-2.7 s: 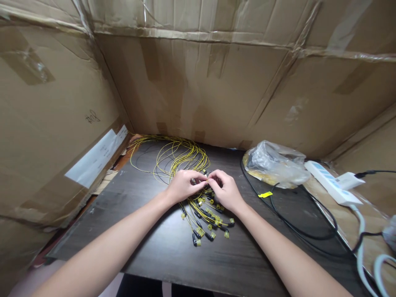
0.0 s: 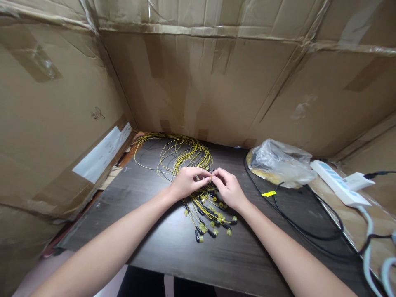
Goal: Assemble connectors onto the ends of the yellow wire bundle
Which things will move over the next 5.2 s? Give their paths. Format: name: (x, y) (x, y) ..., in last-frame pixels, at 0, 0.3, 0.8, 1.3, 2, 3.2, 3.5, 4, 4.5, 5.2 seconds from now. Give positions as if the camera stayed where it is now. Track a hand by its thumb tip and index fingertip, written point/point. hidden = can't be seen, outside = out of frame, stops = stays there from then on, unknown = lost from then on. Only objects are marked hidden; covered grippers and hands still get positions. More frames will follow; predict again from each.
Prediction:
left hand: (211, 179)/(212, 178) (210, 179)/(212, 178) (210, 179)/(212, 178) (210, 180)/(212, 179) (211, 180)/(212, 178) (210, 181)/(212, 179) (210, 180)/(212, 179) (207, 174)/(210, 170) (209, 178)/(210, 176) (208, 178)/(209, 176)

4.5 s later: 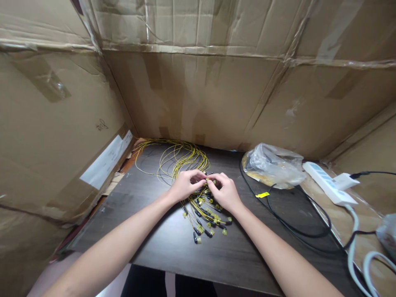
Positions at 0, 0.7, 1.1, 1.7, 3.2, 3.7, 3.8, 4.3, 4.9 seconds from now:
left hand: (206, 181)/(207, 179) (205, 181)/(206, 179) (204, 182)/(206, 180) (205, 180)/(206, 179) (203, 180)/(208, 178) (202, 182)/(208, 168) (202, 181)/(208, 170) (202, 181)/(207, 174) (201, 182)/(208, 177)

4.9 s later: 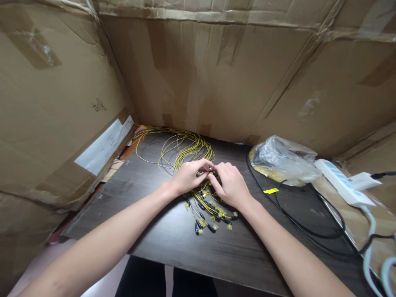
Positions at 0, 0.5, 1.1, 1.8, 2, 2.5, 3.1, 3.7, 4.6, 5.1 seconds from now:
small connector with yellow tab: (211, 172) (212, 172) (212, 170) (230, 172) (228, 173) (211, 174) (217, 171) (210, 165) (213, 167) (213, 169)
left hand: (206, 173)/(215, 169) (208, 174)/(213, 169) (209, 173)/(213, 169) (202, 168)/(189, 173) (200, 169)/(192, 175) (197, 162)/(208, 163) (210, 173)/(211, 172) (206, 167)/(208, 169) (209, 169)/(211, 167) (211, 171)/(211, 168)
right hand: (211, 175)/(212, 174) (211, 175)/(212, 176) (212, 174)/(210, 174) (234, 169)/(231, 175) (235, 170)/(230, 170) (218, 178)/(207, 175) (223, 170)/(218, 175) (212, 161)/(215, 166) (215, 168)/(212, 166) (213, 171)/(210, 170)

